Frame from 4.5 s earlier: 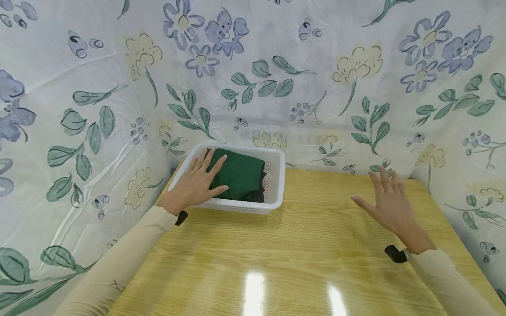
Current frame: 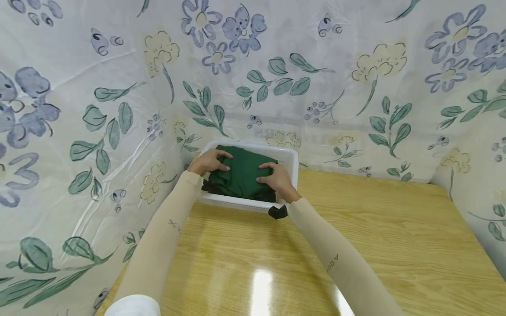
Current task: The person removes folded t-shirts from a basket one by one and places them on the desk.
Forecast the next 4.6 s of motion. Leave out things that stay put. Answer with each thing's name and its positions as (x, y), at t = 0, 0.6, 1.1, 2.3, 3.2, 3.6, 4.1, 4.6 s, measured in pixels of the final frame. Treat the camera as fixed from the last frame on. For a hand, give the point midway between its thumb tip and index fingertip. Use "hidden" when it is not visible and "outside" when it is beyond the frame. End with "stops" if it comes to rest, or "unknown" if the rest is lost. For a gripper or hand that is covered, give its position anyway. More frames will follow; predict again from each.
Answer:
folded green t-shirt: (243, 171) (245, 165) (254, 163) (291, 159) (323, 164) (331, 168) (341, 176) (341, 186)
left hand: (219, 162) (219, 155) (227, 153) (262, 149) (294, 155) (302, 159) (313, 166) (313, 175)
right hand: (245, 173) (250, 164) (260, 160) (299, 159) (329, 165) (336, 169) (344, 176) (342, 185)

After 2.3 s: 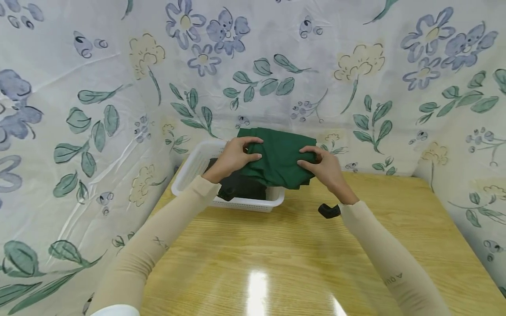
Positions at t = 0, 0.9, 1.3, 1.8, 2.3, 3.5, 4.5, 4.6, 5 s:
folded green t-shirt: (277, 157) (309, 161) (316, 165) (327, 173) (328, 183) (323, 193) stops
left hand: (250, 149) (280, 153) (288, 157) (299, 164) (300, 173) (291, 190) (298, 179) (296, 174) (276, 165)
right hand: (285, 157) (314, 162) (321, 166) (329, 173) (329, 181) (323, 189) (323, 179) (321, 176) (303, 170)

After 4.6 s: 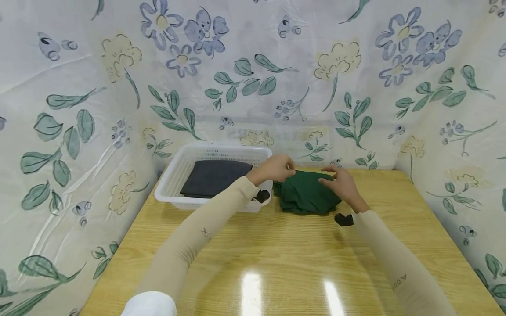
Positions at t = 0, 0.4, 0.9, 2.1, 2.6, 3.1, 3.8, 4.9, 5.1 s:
left hand: (282, 173) (261, 164) (236, 163) (194, 164) (186, 168) (189, 173) stops
right hand: (306, 174) (288, 169) (267, 167) (230, 174) (226, 174) (224, 178) (224, 180) (218, 178) (219, 177)

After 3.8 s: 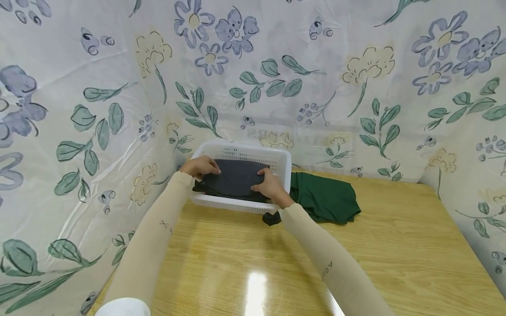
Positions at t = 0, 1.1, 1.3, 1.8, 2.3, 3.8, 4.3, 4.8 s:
folded dark gray t-shirt: (235, 179) (236, 178) (235, 178) (239, 174) (247, 169) (286, 164) (309, 166) (328, 167)
left hand: (208, 172) (207, 173) (206, 171) (208, 165) (215, 161) (253, 158) (269, 160) (287, 162)
right hand: (242, 180) (237, 177) (237, 176) (242, 169) (252, 165) (295, 161) (314, 163) (330, 165)

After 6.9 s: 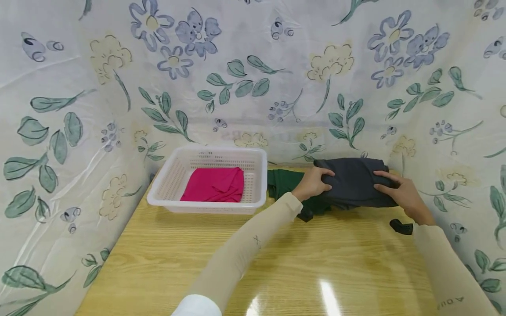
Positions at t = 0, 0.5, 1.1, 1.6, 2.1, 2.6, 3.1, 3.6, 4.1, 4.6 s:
folded dark gray t-shirt: (354, 182) (363, 185) (366, 190) (369, 193) (366, 195) (366, 196) stops
left hand: (319, 181) (326, 183) (331, 189) (330, 191) (327, 193) (322, 189) (318, 182) (304, 178) (280, 174) (263, 170)
right hand: (358, 177) (367, 181) (370, 185) (371, 189) (369, 190) (367, 187) (350, 180) (325, 174) (304, 171) (278, 171)

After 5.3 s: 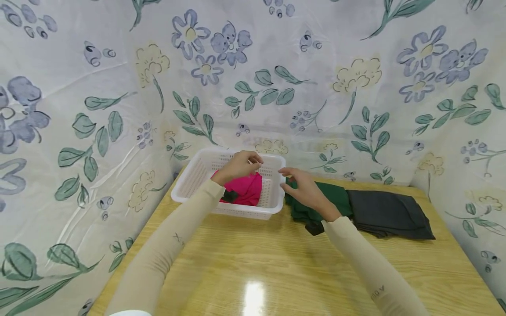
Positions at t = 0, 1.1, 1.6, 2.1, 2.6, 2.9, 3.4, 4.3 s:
left hand: (249, 164) (215, 163) (210, 166) (207, 175) (209, 178) (209, 182) (209, 184) (210, 174)
right hand: (266, 178) (241, 181) (234, 186) (236, 186) (234, 185) (233, 186) (230, 189) (233, 177)

